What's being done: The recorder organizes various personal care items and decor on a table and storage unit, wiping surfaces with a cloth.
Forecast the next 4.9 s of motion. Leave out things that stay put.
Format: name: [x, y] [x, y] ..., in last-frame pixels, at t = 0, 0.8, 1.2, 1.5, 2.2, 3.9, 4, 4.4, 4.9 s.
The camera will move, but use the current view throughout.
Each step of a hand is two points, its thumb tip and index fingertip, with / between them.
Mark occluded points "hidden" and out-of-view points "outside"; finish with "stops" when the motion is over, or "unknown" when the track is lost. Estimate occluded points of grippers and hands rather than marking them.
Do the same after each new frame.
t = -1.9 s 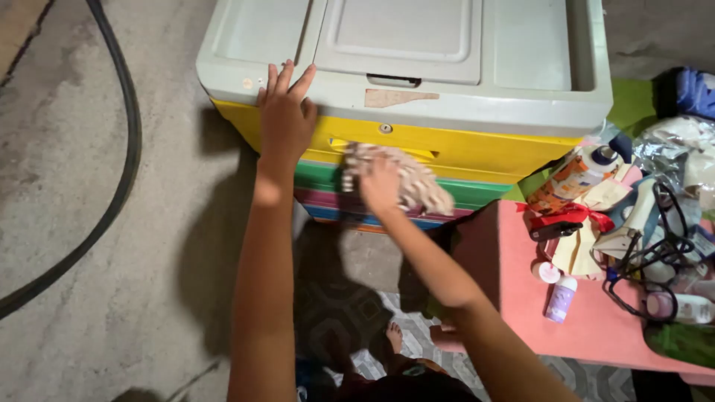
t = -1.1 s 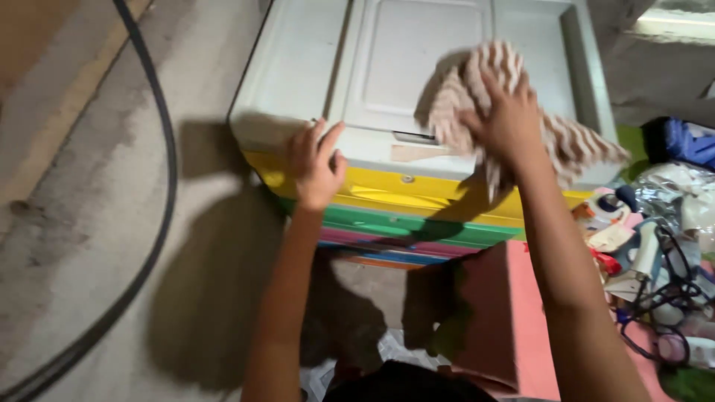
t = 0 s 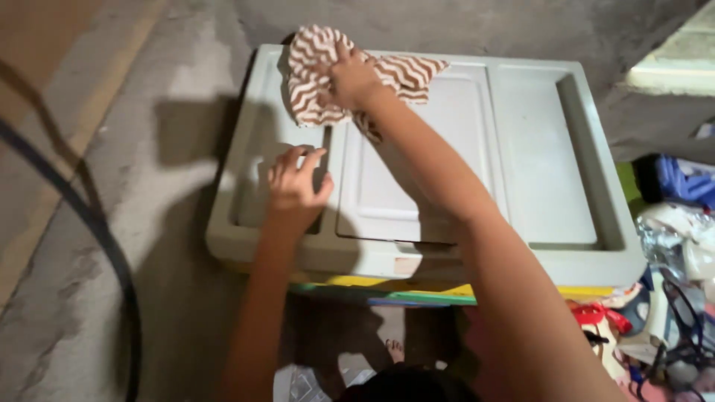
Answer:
brown and white zigzag cloth: [346, 78] [602, 232] [563, 103] [535, 72] [325, 106] outside outside outside outside
left hand: [328, 177]/[321, 152] [330, 162]/[327, 143] [332, 168]/[328, 152] [332, 170]/[325, 143] [304, 150]/[294, 123] unknown
right hand: [325, 98]/[318, 65] [596, 227]/[595, 217] [538, 100]/[552, 84] [492, 67]/[502, 54] [309, 170]/[299, 158] [713, 399]/outside outside outside outside/[611, 400]

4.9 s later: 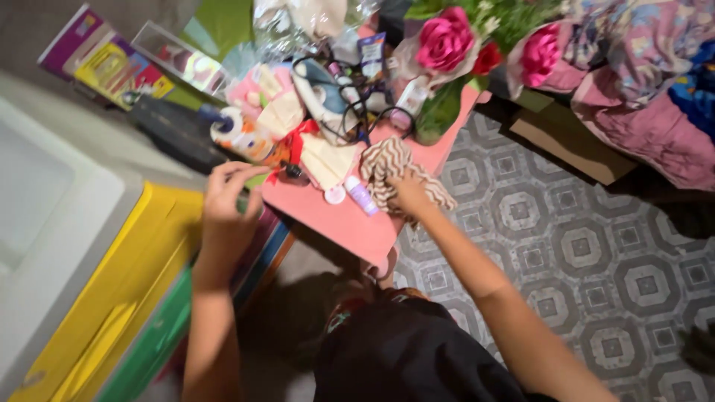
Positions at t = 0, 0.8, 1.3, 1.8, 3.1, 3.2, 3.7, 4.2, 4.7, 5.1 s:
brown and white zigzag cloth: [400, 176] [449, 101] [426, 72] [445, 93] hidden hidden [485, 86] [478, 81] [470, 104] [473, 89]
green bottle vase with flowers: [441, 103] [425, 103] [417, 83] [418, 95] [426, 96] [423, 92] [432, 83] [420, 76] [444, 42] [436, 50]
pink rose in clear wrap: [445, 40] [445, 40] [394, 37] [398, 31] [408, 84] [403, 79] [401, 74] hidden hidden hidden
left hand: [256, 186]/[263, 169] [415, 104]/[411, 85] [406, 90]/[407, 84] [415, 86]/[412, 81] [390, 76]/[400, 69] [385, 76]/[396, 69] [382, 75]/[390, 66] [413, 76]/[410, 63] outside [420, 9]/outside
right hand: [391, 203]/[387, 180] [464, 171]/[491, 138] [403, 110]/[425, 83] [431, 119]/[436, 104] [424, 124]/[423, 110] [426, 127]/[422, 115] [416, 128]/[425, 112] [435, 100]/[432, 95] [430, 101]/[419, 95] [432, 92]/[428, 80]

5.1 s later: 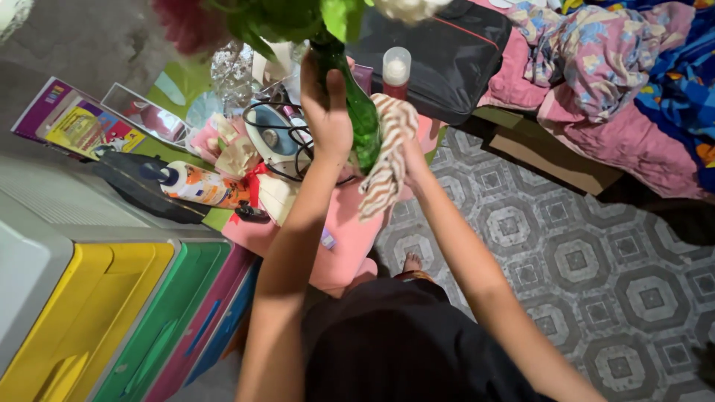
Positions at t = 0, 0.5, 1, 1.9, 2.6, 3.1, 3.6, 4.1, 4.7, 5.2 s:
brown and white zigzag cloth: [389, 151] [365, 196] [320, 228] [302, 240] [312, 123] [276, 127] [276, 127] [276, 127] hidden hidden
green bottle vase with flowers: [355, 109] [344, 102] [325, 132] [290, 124] [271, 169] [289, 171] [309, 178] [318, 184] [302, 187] [302, 187]
pink rose in clear wrap: hidden hidden hidden hidden [363, 184] [358, 192] [380, 211] [348, 241] [297, 249] [238, 188]
left hand: [338, 69]/[337, 52] [321, 71]/[305, 54] [317, 95]/[274, 59] [291, 93]/[226, 81] [275, 157]/[240, 142] [294, 167]/[276, 156] [324, 176]/[304, 170] [320, 194]/[310, 178] [309, 234]/[297, 211] [282, 191]/[279, 183]
right hand: [393, 130]/[390, 117] [378, 137]/[364, 146] [360, 138]/[352, 125] [354, 165]/[344, 158] [368, 144]/[381, 148] [376, 175]/[377, 172] [393, 205]/[384, 200] [366, 230]/[352, 223] [315, 236]/[303, 226] [324, 198]/[328, 179]

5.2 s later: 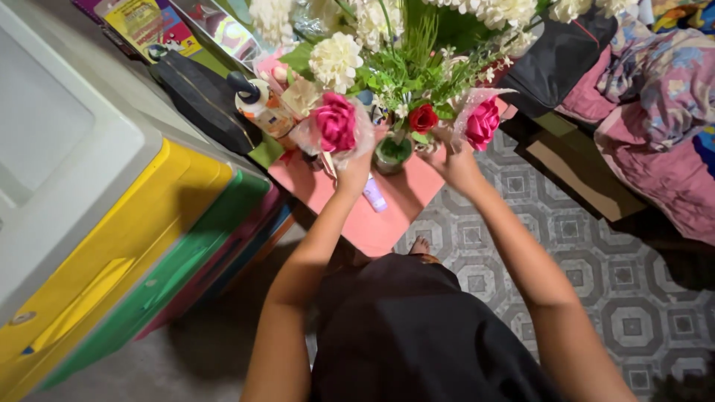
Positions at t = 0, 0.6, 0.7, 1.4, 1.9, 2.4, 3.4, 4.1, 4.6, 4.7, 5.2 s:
pink rose in clear wrap: [335, 123] [351, 118] [351, 119] [361, 125] [366, 134] [384, 131] [372, 133] [365, 131] [370, 137] [369, 139] [368, 146]
left hand: [377, 139]/[372, 129] [379, 135]/[370, 122] [378, 134]/[368, 120] [382, 143]/[372, 126] [393, 142]/[385, 124] [399, 143]/[381, 117] [397, 156]/[397, 145] [389, 157]/[387, 144] [391, 160]/[391, 147] [389, 161]/[396, 145] [398, 159]/[390, 144]
right hand: [420, 156]/[429, 137] [429, 136]/[428, 131] [429, 136]/[426, 129] [431, 140]/[430, 137] [422, 135]/[425, 128] [430, 143]/[434, 142] [436, 152]/[430, 144] [438, 132]/[446, 120] [437, 139]/[438, 131] [437, 141]/[439, 131] [431, 136]/[434, 126]

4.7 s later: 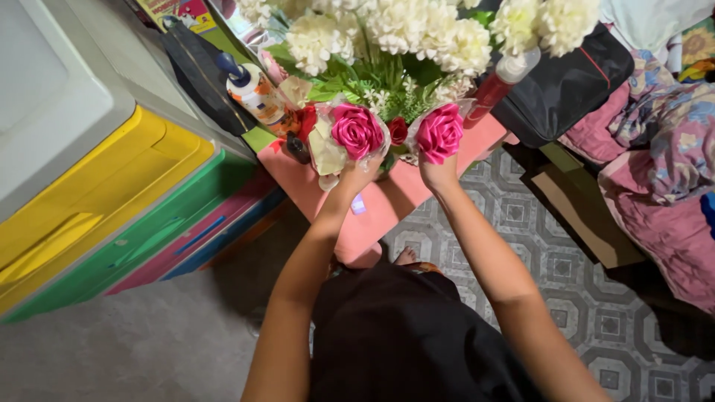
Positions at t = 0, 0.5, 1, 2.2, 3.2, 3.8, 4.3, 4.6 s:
green bottle vase with flowers: [387, 147] [386, 152] [385, 154] [280, 71] outside outside outside outside
pink rose in clear wrap: [356, 131] [353, 137] [352, 129] outside outside outside hidden hidden
left hand: [375, 157]/[384, 142] [383, 156]/[377, 139] [380, 155]/[379, 139] [308, 27]/[276, 9] outside outside outside outside
right hand: [421, 143]/[423, 133] [416, 137]/[419, 127] [421, 131]/[434, 116] [310, 122]/[327, 31] outside outside outside outside

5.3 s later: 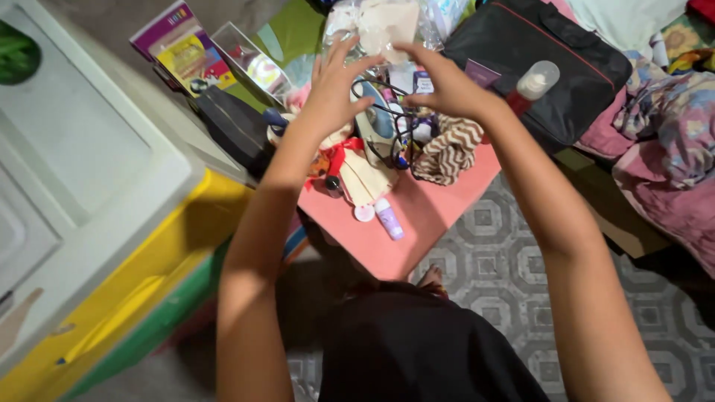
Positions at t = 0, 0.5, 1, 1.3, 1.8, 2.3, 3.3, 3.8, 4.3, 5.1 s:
brown and white zigzag cloth: [449, 151] [452, 146] [452, 151] [362, 107] [416, 111] [422, 106] [492, 61] [390, 85] [483, 44] [375, 197]
white and orange lotion pump bottle: [293, 145] [295, 152] [297, 136] [324, 113] [352, 118] [376, 120] [415, 110] [458, 150] [421, 144] [392, 126]
left hand: [371, 106]/[380, 61] [313, 188]/[297, 173] [318, 144]/[275, 131] [343, 130]/[323, 106] [362, 131]/[350, 104] [374, 133]/[359, 90] [417, 162]/[382, 95] [403, 194]/[433, 163] [423, 138]/[405, 100] [412, 161]/[375, 86]
right hand: [404, 106]/[393, 47] [450, 159]/[435, 132] [496, 143]/[490, 132] [392, 139]/[401, 99] [396, 149]/[420, 111] [430, 106]/[446, 72] [475, 63]/[490, 32] [549, 57]/[494, 55] [451, 73]/[464, 58] [421, 124]/[394, 126]

